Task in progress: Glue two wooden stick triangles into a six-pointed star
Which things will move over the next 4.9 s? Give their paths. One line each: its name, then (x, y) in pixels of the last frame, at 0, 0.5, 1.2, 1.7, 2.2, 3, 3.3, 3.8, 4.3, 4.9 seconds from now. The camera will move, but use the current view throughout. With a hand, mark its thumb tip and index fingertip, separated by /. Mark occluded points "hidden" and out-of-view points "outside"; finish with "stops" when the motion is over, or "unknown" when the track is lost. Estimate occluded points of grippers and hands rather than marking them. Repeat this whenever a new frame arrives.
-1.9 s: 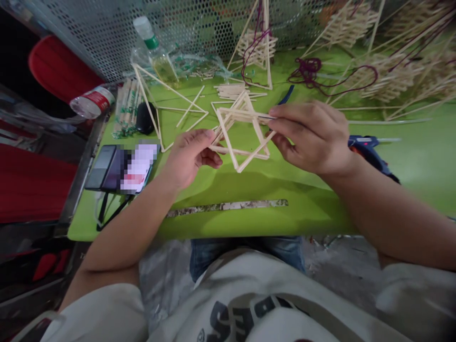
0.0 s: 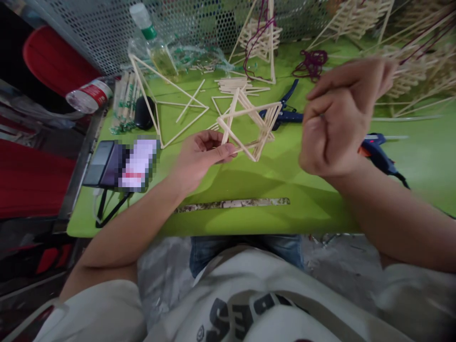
layered wooden stick star: (249, 123) (245, 117) (245, 114) (254, 129) (254, 126) (239, 108) (236, 106) (238, 107) (248, 117) (255, 127)
left hand: (240, 144)/(226, 143) (237, 143)/(224, 139) (235, 146)/(222, 139) (246, 163)/(227, 143) (244, 160)/(229, 145) (231, 139)/(218, 135) (229, 139)/(215, 134) (230, 140)/(216, 134) (236, 148)/(222, 139) (252, 165)/(230, 147)
right hand: (308, 130)/(291, 117) (281, 118)/(276, 119) (274, 126)/(274, 127) (270, 136)/(271, 117) (274, 136)/(273, 133) (285, 128)/(273, 124) (306, 93)/(303, 102) (284, 102)/(288, 84) (285, 120)/(282, 119) (249, 154)/(249, 154)

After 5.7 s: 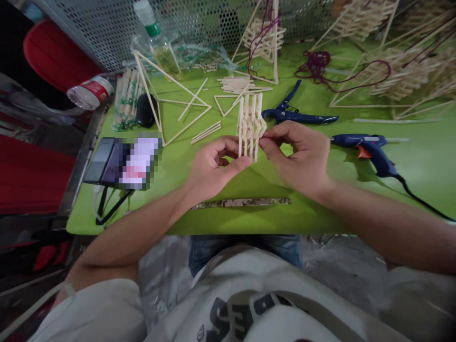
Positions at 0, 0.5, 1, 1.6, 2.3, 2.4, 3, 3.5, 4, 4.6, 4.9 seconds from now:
layered wooden stick star: (251, 126) (245, 119) (247, 121) (238, 117) (229, 110) (229, 110) (236, 114) (240, 115) (244, 117) (254, 119) (245, 114)
left hand: (258, 166)/(244, 158) (257, 164)/(242, 159) (264, 167)/(247, 160) (252, 151)/(236, 153) (244, 143)/(229, 147) (244, 143)/(230, 148) (242, 152)/(232, 154) (251, 160)/(238, 155) (257, 167)/(247, 161) (266, 185)/(248, 168) (257, 174)/(242, 163)
right hand: (262, 141)/(260, 144) (259, 144)/(258, 146) (262, 138)/(262, 148) (262, 141)/(267, 154) (268, 165)/(274, 168) (272, 168)/(274, 168) (276, 141)/(283, 138) (254, 147)/(250, 148) (259, 152)/(250, 151) (255, 168)/(253, 162) (290, 151)/(288, 156)

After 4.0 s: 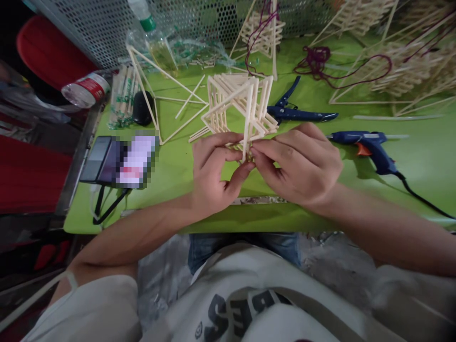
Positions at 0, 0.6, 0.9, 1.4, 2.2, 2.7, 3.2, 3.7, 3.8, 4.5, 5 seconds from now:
layered wooden stick star: (241, 114) (251, 115) (241, 111) (249, 105) (247, 113) (248, 114) (251, 112) (253, 111) (253, 112) (254, 111) (254, 115)
left hand: (254, 165)/(244, 159) (263, 183)/(245, 166) (254, 172)/(239, 161) (256, 171)/(242, 157) (246, 150)/(244, 157) (250, 149)/(238, 160) (257, 168)/(241, 154) (239, 157)/(238, 163) (238, 157)/(238, 162) (218, 135)/(215, 149) (211, 139)/(210, 156)
right hand: (256, 149)/(247, 149) (253, 166)/(250, 160) (288, 148)/(286, 153) (249, 160)/(252, 159) (252, 151)/(251, 155) (248, 159)/(253, 159) (247, 160)/(257, 163) (251, 160)/(256, 170) (251, 159)/(257, 168) (254, 150)/(260, 163) (251, 149)/(257, 155)

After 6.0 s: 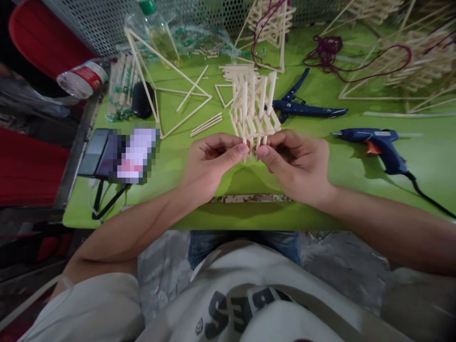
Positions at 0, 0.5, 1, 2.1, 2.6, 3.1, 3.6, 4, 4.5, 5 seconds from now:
layered wooden stick star: (254, 114) (252, 116) (243, 115) (248, 115) (247, 120) (245, 127) (244, 127) (242, 125) (240, 129) (239, 128)
left hand: (256, 146)/(244, 149) (243, 136)/(232, 144) (218, 107)/(226, 120) (222, 117)/(215, 110) (225, 126)/(223, 129) (218, 111)/(224, 117) (234, 126)/(228, 122) (221, 107)/(219, 123) (213, 103)/(219, 123) (211, 101)/(219, 120)
right hand: (249, 155)/(258, 157) (252, 155)/(259, 157) (265, 129)/(267, 145) (258, 135)/(264, 142) (260, 149)/(274, 149) (258, 151)/(257, 162) (258, 150)/(256, 160) (260, 144)/(256, 153) stops

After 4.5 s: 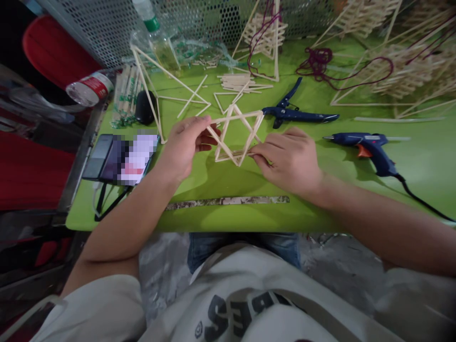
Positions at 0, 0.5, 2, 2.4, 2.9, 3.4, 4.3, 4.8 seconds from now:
layered wooden stick star: (236, 134) (236, 133) (241, 145) (243, 147) (243, 160) stops
left hand: (210, 111)/(216, 129) (209, 109)/(216, 126) (229, 134)/(233, 134) (231, 140)/(229, 141) (231, 146)/(229, 149) (232, 165)/(235, 168) (214, 169)/(227, 155) (214, 162)/(222, 163)
right hand: (257, 148)/(253, 158) (256, 149)/(253, 158) (250, 134)/(252, 138) (252, 136)/(254, 140) (254, 141)/(260, 148) (256, 153)/(260, 158) (254, 153)/(261, 157) (260, 170)/(258, 171)

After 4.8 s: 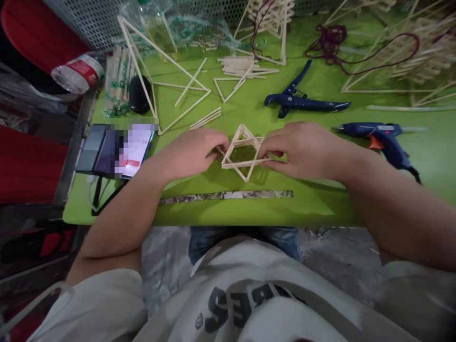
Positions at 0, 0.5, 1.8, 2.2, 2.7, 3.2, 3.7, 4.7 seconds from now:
layered wooden stick star: (244, 152) (247, 133) (240, 153) stops
left hand: (215, 154)/(223, 156) (220, 112)/(221, 102) (218, 143)/(220, 142) (216, 144)/(219, 142) (215, 141)/(219, 142) (215, 141)/(218, 142) (218, 148)/(214, 148) (217, 148)/(220, 144)
right hand: (264, 163)/(261, 164) (256, 157)/(264, 162) (257, 158)/(267, 168) (267, 139)/(263, 140) (264, 139)/(260, 145) (265, 139)/(260, 145) (266, 135)/(266, 140) (261, 145)/(253, 137)

